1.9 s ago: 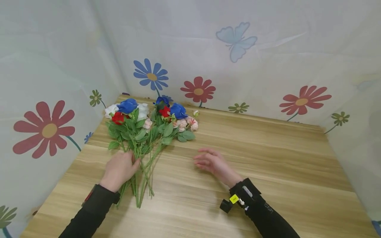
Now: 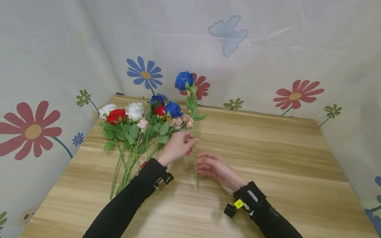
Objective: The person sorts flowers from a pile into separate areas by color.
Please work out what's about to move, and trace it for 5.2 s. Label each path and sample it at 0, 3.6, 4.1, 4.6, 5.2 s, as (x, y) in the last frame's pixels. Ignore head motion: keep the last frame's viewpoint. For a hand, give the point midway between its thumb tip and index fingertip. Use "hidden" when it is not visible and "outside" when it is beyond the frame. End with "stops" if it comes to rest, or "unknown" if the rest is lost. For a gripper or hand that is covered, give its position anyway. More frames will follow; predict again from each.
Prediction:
blue rose with light green leaves: (193, 116) (300, 144) stops
left hand: (200, 141) (206, 149) (198, 145) (182, 147) (148, 153)
right hand: (201, 158) (308, 168) (278, 153) (237, 146) (213, 145)

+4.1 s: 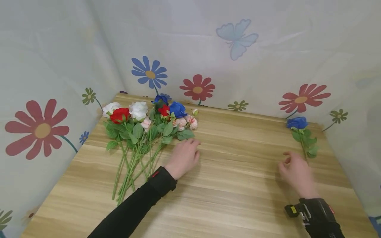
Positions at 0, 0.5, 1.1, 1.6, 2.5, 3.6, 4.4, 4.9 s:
large red rose: (127, 134) (127, 134) (127, 134) (127, 134) (128, 134) (137, 113) (171, 114) (193, 119)
left hand: (202, 147) (185, 149) (151, 153) (145, 163) (149, 160) (151, 140) (180, 140) (199, 143)
right hand: (282, 156) (241, 149) (217, 147) (210, 150) (207, 152) (207, 153) (211, 154) (209, 158)

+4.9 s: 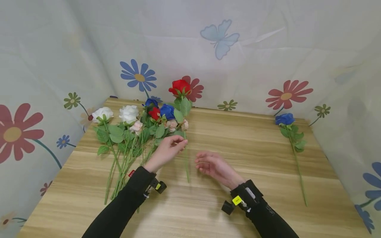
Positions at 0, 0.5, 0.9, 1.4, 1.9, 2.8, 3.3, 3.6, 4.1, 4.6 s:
large red rose: (183, 119) (199, 122) (200, 128) (211, 132) (225, 133) (259, 141) (258, 141) stops
left hand: (190, 142) (202, 144) (206, 146) (209, 149) (207, 149) (209, 152) (208, 153) stops
right hand: (200, 157) (198, 161) (202, 164) (212, 169) (228, 169) (264, 170) (261, 164) (260, 163) (261, 163) (260, 157)

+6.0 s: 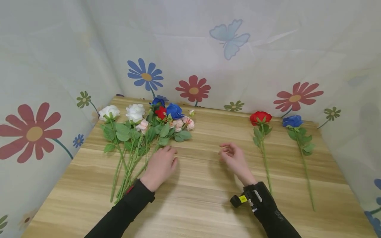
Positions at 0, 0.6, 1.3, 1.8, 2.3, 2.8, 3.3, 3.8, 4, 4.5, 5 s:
two-tone blue rose with dark leaves: (156, 108) (156, 108) (156, 108) (156, 108) (156, 108) (156, 110) (152, 116) (161, 116) (169, 116) (187, 119) (206, 124)
left hand: (181, 155) (161, 157) (153, 165) (152, 168) (158, 167) (161, 162) (163, 158) (172, 157) (178, 157) (192, 160) (203, 165)
right hand: (222, 149) (201, 151) (195, 155) (194, 157) (194, 157) (194, 158) (194, 158) (197, 157) (199, 156) (204, 151) (204, 141)

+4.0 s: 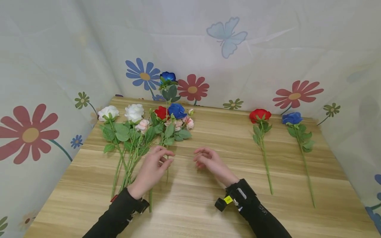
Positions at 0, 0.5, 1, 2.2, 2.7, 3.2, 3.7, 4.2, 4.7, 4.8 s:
two-tone blue rose with dark leaves: (168, 116) (186, 118) (206, 122) (217, 126) (225, 129) (237, 132) (257, 132) (288, 133) (294, 139) (295, 139)
left hand: (177, 157) (192, 159) (203, 164) (206, 162) (208, 159) (213, 158) (223, 159) stops
right hand: (199, 155) (204, 150) (204, 139) (213, 143) (221, 145) (234, 145) (255, 147) (282, 147) (292, 152) (294, 153)

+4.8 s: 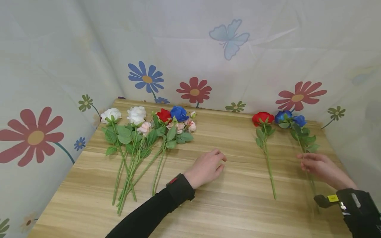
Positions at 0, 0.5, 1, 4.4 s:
right hand: (298, 157) (308, 159) (309, 160) (316, 158)

